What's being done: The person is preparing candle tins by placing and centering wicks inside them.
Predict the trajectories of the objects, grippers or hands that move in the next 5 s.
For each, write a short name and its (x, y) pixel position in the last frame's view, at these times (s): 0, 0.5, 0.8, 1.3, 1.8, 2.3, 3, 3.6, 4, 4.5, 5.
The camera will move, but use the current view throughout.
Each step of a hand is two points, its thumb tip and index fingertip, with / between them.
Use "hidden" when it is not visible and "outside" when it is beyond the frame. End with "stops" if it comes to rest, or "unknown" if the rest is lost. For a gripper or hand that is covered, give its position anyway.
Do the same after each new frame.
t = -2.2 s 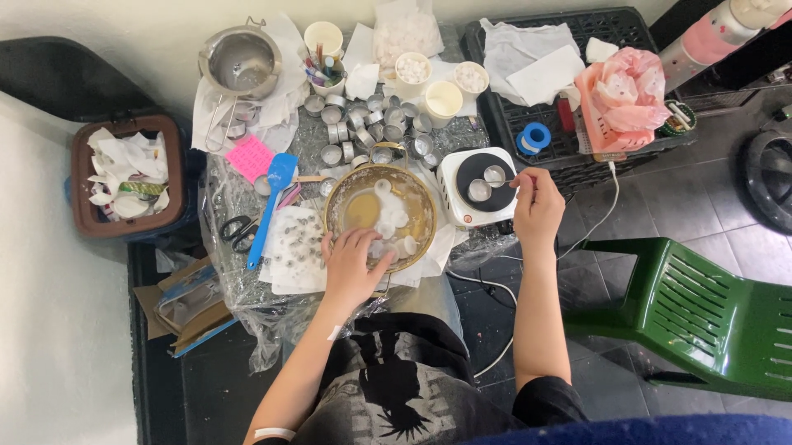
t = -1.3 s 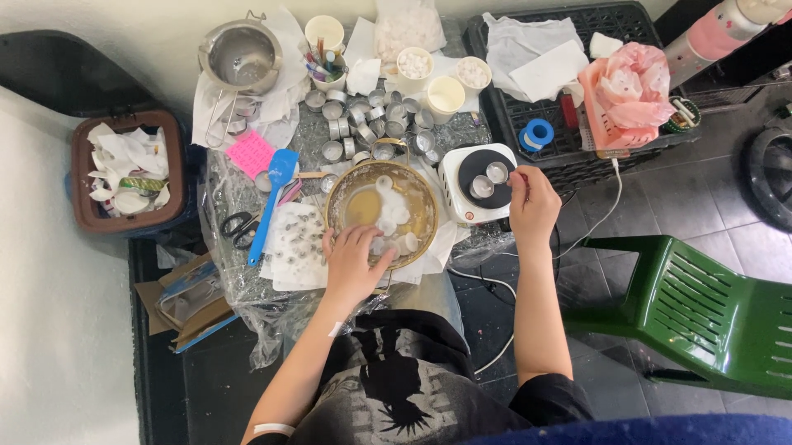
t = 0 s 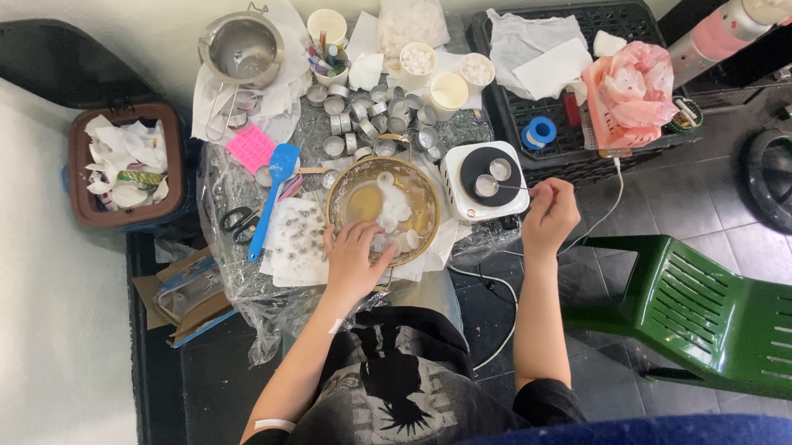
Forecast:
metal tweezers: hidden hidden hidden hidden hidden (300, 180) (424, 192) hidden hidden hidden hidden
left hand: (394, 250)/(380, 233) (395, 250)/(381, 232) (395, 250)/(381, 233) (394, 250)/(381, 233) (317, 214)/(314, 204) (310, 184)/(302, 188) (420, 198)/(423, 184) (457, 191)/(467, 184) stops
right hand: (546, 182)/(542, 185) (530, 178)/(527, 181) (527, 175)/(525, 178) (526, 173)/(524, 177) (555, 181)/(544, 182) (557, 189)/(546, 190) (547, 187)/(543, 188) (532, 185)/(530, 188) stops

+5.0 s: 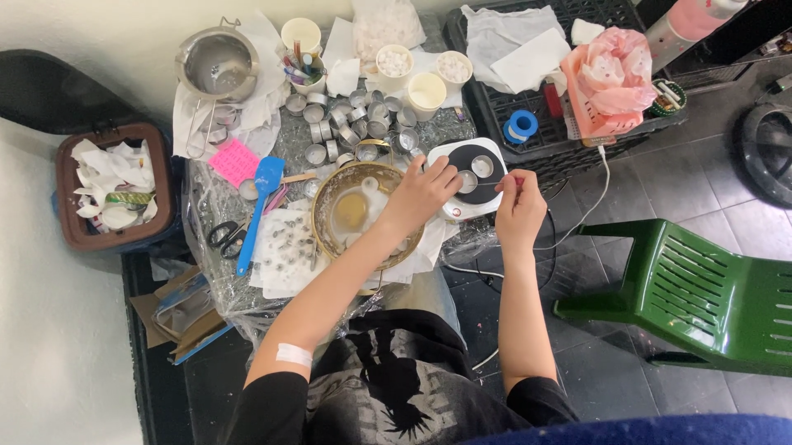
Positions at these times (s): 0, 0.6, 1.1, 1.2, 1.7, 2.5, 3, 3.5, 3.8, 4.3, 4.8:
thin metal pick with pink handle: (495, 184) (491, 176) (492, 173) (492, 173) (492, 176) (495, 172) (490, 165) (499, 172) (493, 168) (493, 173) (486, 176)
metal tweezers: hidden hidden hidden hidden hidden hidden hidden hidden (449, 173) (402, 180) (354, 188)
left hand: (443, 185)/(449, 182) (443, 185)/(449, 183) (441, 184)/(448, 183) (441, 184)/(448, 182) (442, 184)/(448, 182) (442, 182)/(448, 179) (441, 181)/(447, 178) (441, 179)/(447, 177) (437, 181)/(445, 175) (407, 180)/(417, 170) (352, 196)/(354, 187)
right hand: (510, 176)/(508, 178) (493, 170)/(491, 171) (488, 169)/(490, 170) (489, 170)/(492, 171) (487, 175)/(489, 177) (492, 171)/(494, 173) (487, 161)/(489, 162) (503, 164)/(503, 167) (493, 163)/(495, 165) (490, 167)/(491, 168) (488, 168)/(489, 170)

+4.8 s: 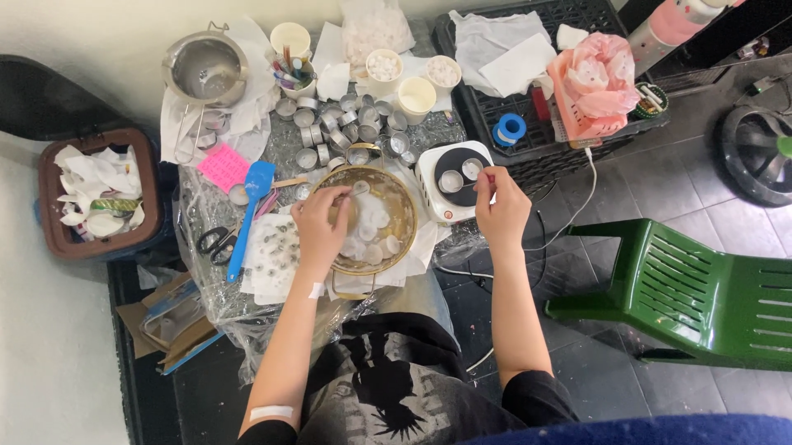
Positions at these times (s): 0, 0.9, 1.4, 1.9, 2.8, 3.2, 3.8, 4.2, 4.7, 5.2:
small aluminium candle tin: (473, 168) (474, 170) (474, 169) (474, 171) (475, 171) (479, 173) (479, 173) (481, 173) (490, 174) (432, 196)
thin metal pick with pink handle: (480, 182) (487, 181) (496, 170) (498, 172) (495, 167) (512, 176) (518, 181) (517, 181) (519, 182) (491, 203)
metal tweezers: (350, 194) (353, 197) (351, 196) (352, 198) (353, 196) (392, 187) (430, 179) (454, 174) (482, 168) (417, 194)
left hand: (348, 202)/(350, 193) (349, 204)/(349, 195) (349, 206)/(349, 197) (350, 206)/(349, 198) (350, 205)/(351, 197) (384, 191)/(389, 180) (464, 179)/(466, 177) (466, 181)/(468, 179) (471, 180)/(476, 172) (403, 202)/(416, 194)
right hand: (481, 174)/(483, 176) (490, 175)/(492, 177) (501, 162)/(502, 165) (503, 160)/(505, 164) (496, 161)/(499, 162) (527, 171)/(525, 174) (539, 176)/(533, 179) (538, 176)/(531, 178) (541, 178)/(533, 180) (527, 201)/(517, 201)

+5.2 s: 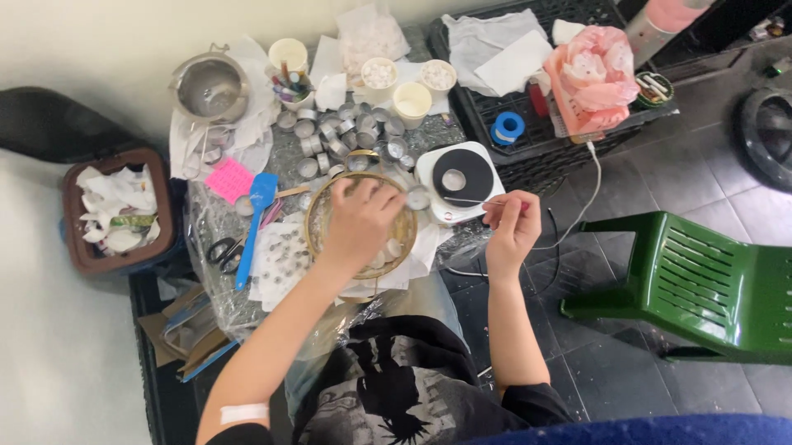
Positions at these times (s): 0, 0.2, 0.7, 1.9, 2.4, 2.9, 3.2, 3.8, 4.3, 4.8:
small aluminium candle tin: (418, 199) (368, 211) (357, 223) (372, 230) (379, 210) (369, 201) (358, 203) stops
thin metal pick with pink handle: (479, 203) (460, 208) (447, 220) (448, 221) (449, 224) (424, 227) (401, 234) stops
metal tweezers: (403, 198) (355, 206) (340, 222) (358, 229) (357, 215) (346, 211) (334, 217) stops
left hand: (389, 207)/(402, 198) (344, 220)/(353, 212) (335, 223)/(337, 222) (354, 228)/(354, 232) (353, 214)/(356, 222) (339, 211)/(346, 213) (331, 215)/(338, 215) stops
right hand: (515, 199)/(505, 199) (484, 201)/(474, 204) (472, 211)/(464, 214) (474, 214)/(466, 217) (473, 215)/(465, 218) (446, 218)/(439, 219) (412, 232)/(407, 229) stops

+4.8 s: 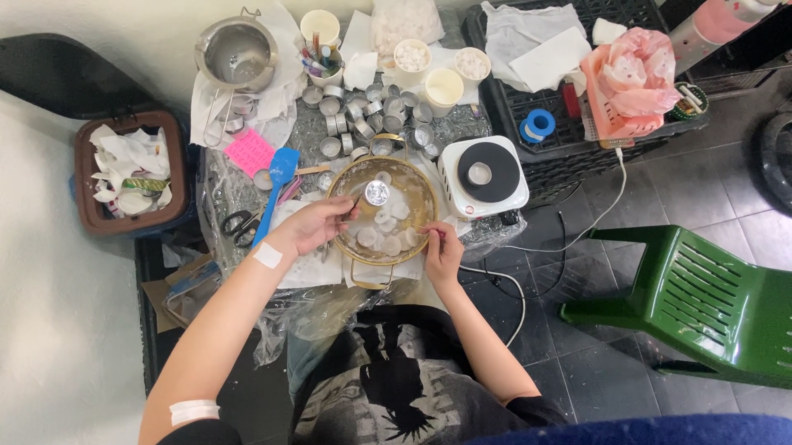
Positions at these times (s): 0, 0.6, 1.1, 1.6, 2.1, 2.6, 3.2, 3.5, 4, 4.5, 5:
small aluminium candle tin: (376, 193) (370, 176) (348, 161) (323, 144) stops
thin metal pick with pink handle: (420, 230) (420, 229) (426, 245) (514, 190) (505, 180) (498, 176) (517, 169) (503, 169) (517, 176) (499, 170) (518, 175)
metal tweezers: (353, 205) (350, 185) (348, 190) (346, 197) (393, 220) stops
left hand: (348, 204)/(357, 202) (345, 186)/(349, 180) (308, 156)/(310, 146) (350, 209)/(348, 199) (387, 227)/(386, 219) stops
right hand: (433, 229)/(428, 226) (433, 230)/(429, 227) (436, 233)/(431, 230) (531, 195)/(525, 197) (510, 172)/(510, 174) (503, 170)/(502, 172) (527, 160)/(526, 164) (509, 159)/(509, 161) (530, 163)/(527, 168) (503, 161)/(505, 164) (529, 162)/(528, 166)

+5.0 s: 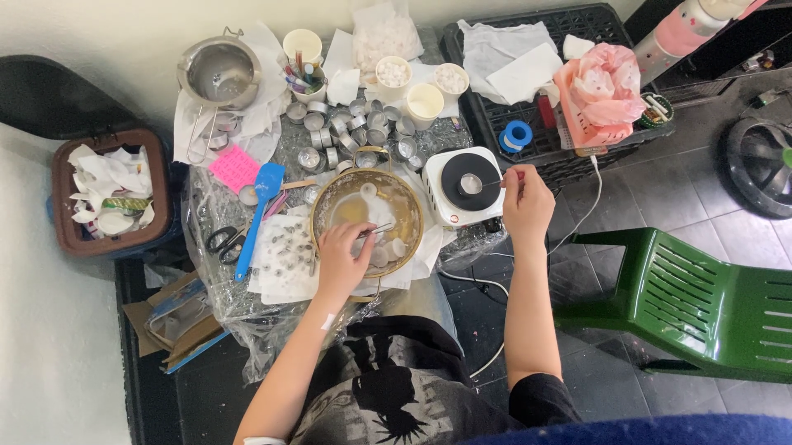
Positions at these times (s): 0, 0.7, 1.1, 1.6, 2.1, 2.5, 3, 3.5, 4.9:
thin metal pick with pink handle: (500, 182) (491, 184) (497, 177) (494, 184) (488, 177) (500, 180) (490, 182) (497, 186) (405, 204)
right hand: (509, 170)/(509, 173) (495, 176)/(495, 179) (500, 164)/(503, 167) (501, 173)/(500, 175) (495, 168)/(496, 170) (508, 169)/(509, 172) (496, 172)/(496, 175) (505, 175)/(503, 179) (410, 226)/(409, 209)

